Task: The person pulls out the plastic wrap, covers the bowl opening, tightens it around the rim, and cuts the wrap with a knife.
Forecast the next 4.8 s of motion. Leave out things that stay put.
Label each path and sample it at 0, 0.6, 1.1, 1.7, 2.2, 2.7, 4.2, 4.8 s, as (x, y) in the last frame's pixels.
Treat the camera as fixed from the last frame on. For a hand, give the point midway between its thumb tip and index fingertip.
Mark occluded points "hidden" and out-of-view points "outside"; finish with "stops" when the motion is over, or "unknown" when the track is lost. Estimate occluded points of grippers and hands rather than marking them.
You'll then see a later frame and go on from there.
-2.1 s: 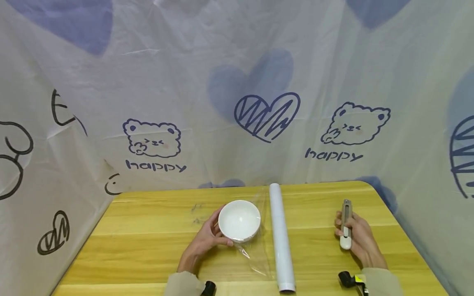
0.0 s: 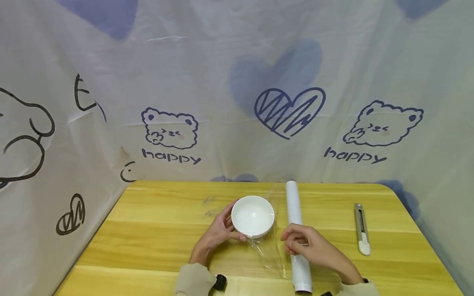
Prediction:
roll of plastic wrap: (297, 234) (316, 236) (339, 237) stops
clear plastic wrap sheet: (267, 233) (264, 231) (263, 228) (263, 228) (261, 227) (262, 227) (263, 221) (266, 217)
right hand: (280, 236) (264, 248) (270, 242) (265, 247) (260, 240) (265, 241) (273, 228) (288, 216)

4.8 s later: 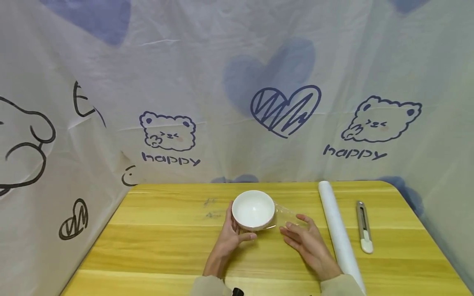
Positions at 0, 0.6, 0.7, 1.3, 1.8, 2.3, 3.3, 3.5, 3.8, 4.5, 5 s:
left hand: (240, 213) (242, 212) (243, 212) (243, 211) (244, 211) (244, 211) (245, 211) (246, 212) (248, 214) (246, 213) (253, 216)
right hand: (288, 215) (275, 217) (275, 217) (270, 227) (265, 229) (281, 216) (275, 230) (271, 231) (268, 232) (274, 225) (272, 225)

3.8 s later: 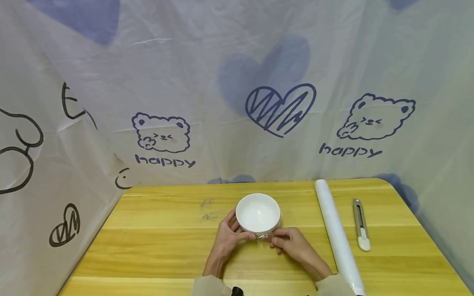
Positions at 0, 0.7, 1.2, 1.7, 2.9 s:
right hand: (266, 232) (271, 225) (269, 226) (269, 219) unknown

